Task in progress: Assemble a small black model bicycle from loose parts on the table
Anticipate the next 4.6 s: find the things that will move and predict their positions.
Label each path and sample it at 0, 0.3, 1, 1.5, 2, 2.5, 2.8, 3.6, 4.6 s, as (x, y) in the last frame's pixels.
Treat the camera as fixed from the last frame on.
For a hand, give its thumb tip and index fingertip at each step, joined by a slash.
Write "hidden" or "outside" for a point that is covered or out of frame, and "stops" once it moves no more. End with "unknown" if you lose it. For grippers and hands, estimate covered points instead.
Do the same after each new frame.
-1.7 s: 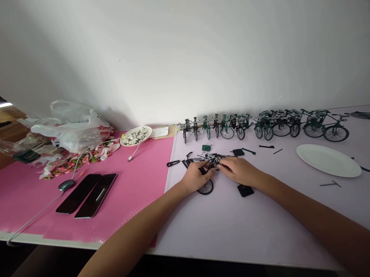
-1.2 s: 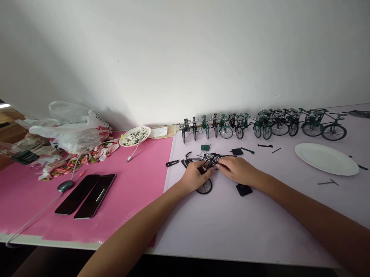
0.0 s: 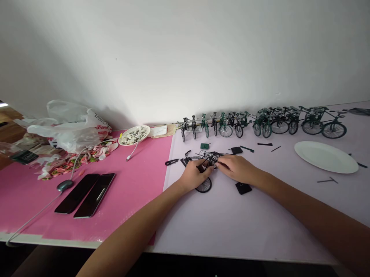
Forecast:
left hand: (213, 168)/(203, 172) (213, 168)/(203, 172) (213, 169)/(204, 173) (213, 169)/(204, 173) (213, 169)/(203, 173) (213, 169)/(203, 173) (213, 169)/(204, 175) (210, 167)/(211, 169) (208, 165)/(211, 155)
right hand: (218, 164)/(227, 170) (217, 165)/(227, 170) (217, 165)/(227, 171) (218, 163)/(227, 170) (221, 166)/(224, 168) (219, 164)/(224, 168) (220, 164)/(222, 167) (217, 154)/(218, 163) (217, 155)/(219, 162)

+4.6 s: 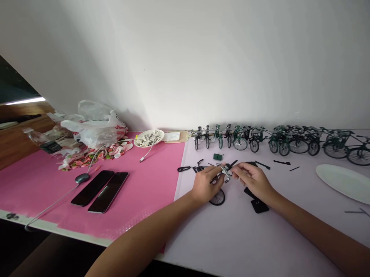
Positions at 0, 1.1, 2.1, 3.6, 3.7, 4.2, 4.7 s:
left hand: (222, 176)/(226, 167) (226, 178)/(228, 174) (225, 179)/(227, 176) stops

